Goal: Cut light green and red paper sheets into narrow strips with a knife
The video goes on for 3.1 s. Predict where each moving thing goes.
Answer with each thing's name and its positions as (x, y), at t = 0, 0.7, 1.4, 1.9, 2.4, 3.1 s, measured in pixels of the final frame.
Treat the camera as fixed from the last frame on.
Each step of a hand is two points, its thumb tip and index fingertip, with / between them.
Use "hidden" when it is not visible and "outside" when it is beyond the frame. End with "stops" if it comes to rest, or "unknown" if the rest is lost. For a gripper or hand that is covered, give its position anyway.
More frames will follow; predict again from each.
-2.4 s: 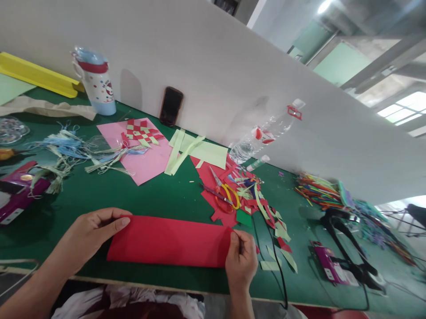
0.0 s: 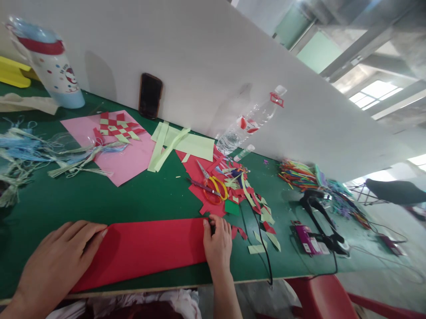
large red paper sheet: (152, 249) (152, 249) (154, 247) (154, 247) (154, 246) (160, 245)
left hand: (101, 234)/(104, 231) (99, 236)/(101, 233) (87, 238)/(110, 230) (114, 253)/(118, 233) (100, 263)/(137, 249) (111, 266)/(135, 251)
right hand: (208, 219)/(207, 218) (209, 219)/(205, 222) (208, 218)/(205, 222) (209, 218)/(205, 222) (208, 219)/(205, 223) (110, 299)/(115, 261)

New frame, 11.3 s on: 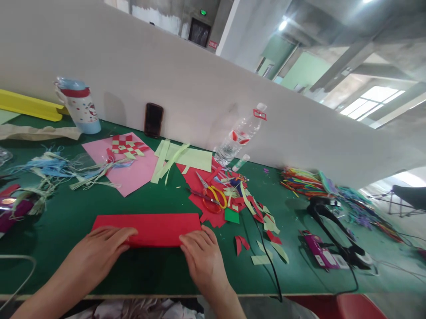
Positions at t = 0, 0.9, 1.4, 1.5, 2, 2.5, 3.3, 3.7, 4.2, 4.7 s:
large red paper sheet: (150, 230) (145, 255) (155, 236) (155, 237) (155, 233) (150, 241) (151, 237) (149, 238) stops
left hand: (125, 240)/(135, 232) (142, 216)/(147, 208) (137, 253)/(149, 240) (138, 256)/(149, 231) (128, 272)/(141, 241) (103, 294)/(124, 264) (103, 271)/(99, 268) (103, 271)/(104, 267) (84, 282)/(110, 267) (83, 277)/(104, 269)
right hand: (186, 241)/(178, 238) (155, 284)/(158, 245) (157, 266)/(160, 240) (160, 256)/(163, 233) (160, 254)/(163, 227) (176, 298)/(178, 257) (189, 263)/(189, 270) (188, 260)/(189, 264) (189, 265)/(187, 262) (194, 266)/(190, 262)

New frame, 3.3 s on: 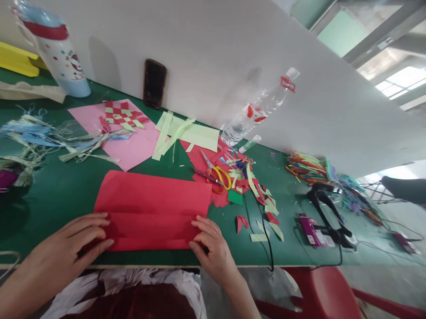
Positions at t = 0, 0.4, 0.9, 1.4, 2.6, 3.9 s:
large red paper sheet: (154, 214) (153, 214) (152, 214) (150, 212) (154, 208) (154, 202)
left hand: (107, 243)/(103, 238) (107, 243)/(109, 238) (90, 251)/(114, 238) (88, 247)/(108, 239) unknown
right hand: (193, 239)/(193, 245) (191, 236)/(193, 240) (192, 240)/(191, 238) (197, 242)/(193, 238) (198, 221)/(195, 224) (197, 215)/(194, 215)

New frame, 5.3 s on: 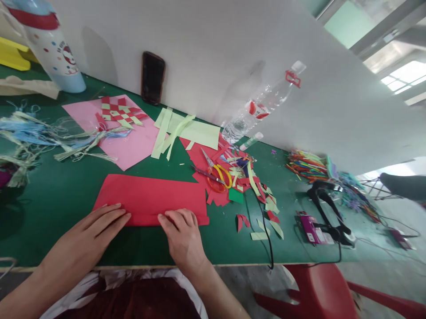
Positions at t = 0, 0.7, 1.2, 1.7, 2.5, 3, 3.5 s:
left hand: (106, 235)/(134, 215) (124, 250)/(133, 217) (123, 258)/(132, 221) (127, 258)/(135, 220) (131, 260)/(139, 222) (125, 260)/(127, 217) (106, 259)/(91, 217)
right hand: (168, 225)/(156, 215) (160, 230)/(158, 215) (177, 242)/(185, 212) (215, 222)/(210, 209) (134, 250)/(140, 219) (154, 245)/(167, 210) (177, 238)/(188, 208)

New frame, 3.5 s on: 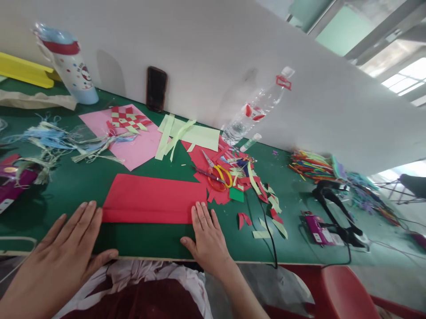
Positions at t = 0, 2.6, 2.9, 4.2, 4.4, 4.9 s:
large red paper sheet: (154, 200) (152, 235) (153, 231) (152, 225) (152, 224) (156, 213)
right hand: (180, 235)/(190, 207) (219, 221)/(213, 219) (211, 217)/(207, 216) (204, 221)/(205, 220) (204, 220)/(205, 220) (211, 213)/(211, 214)

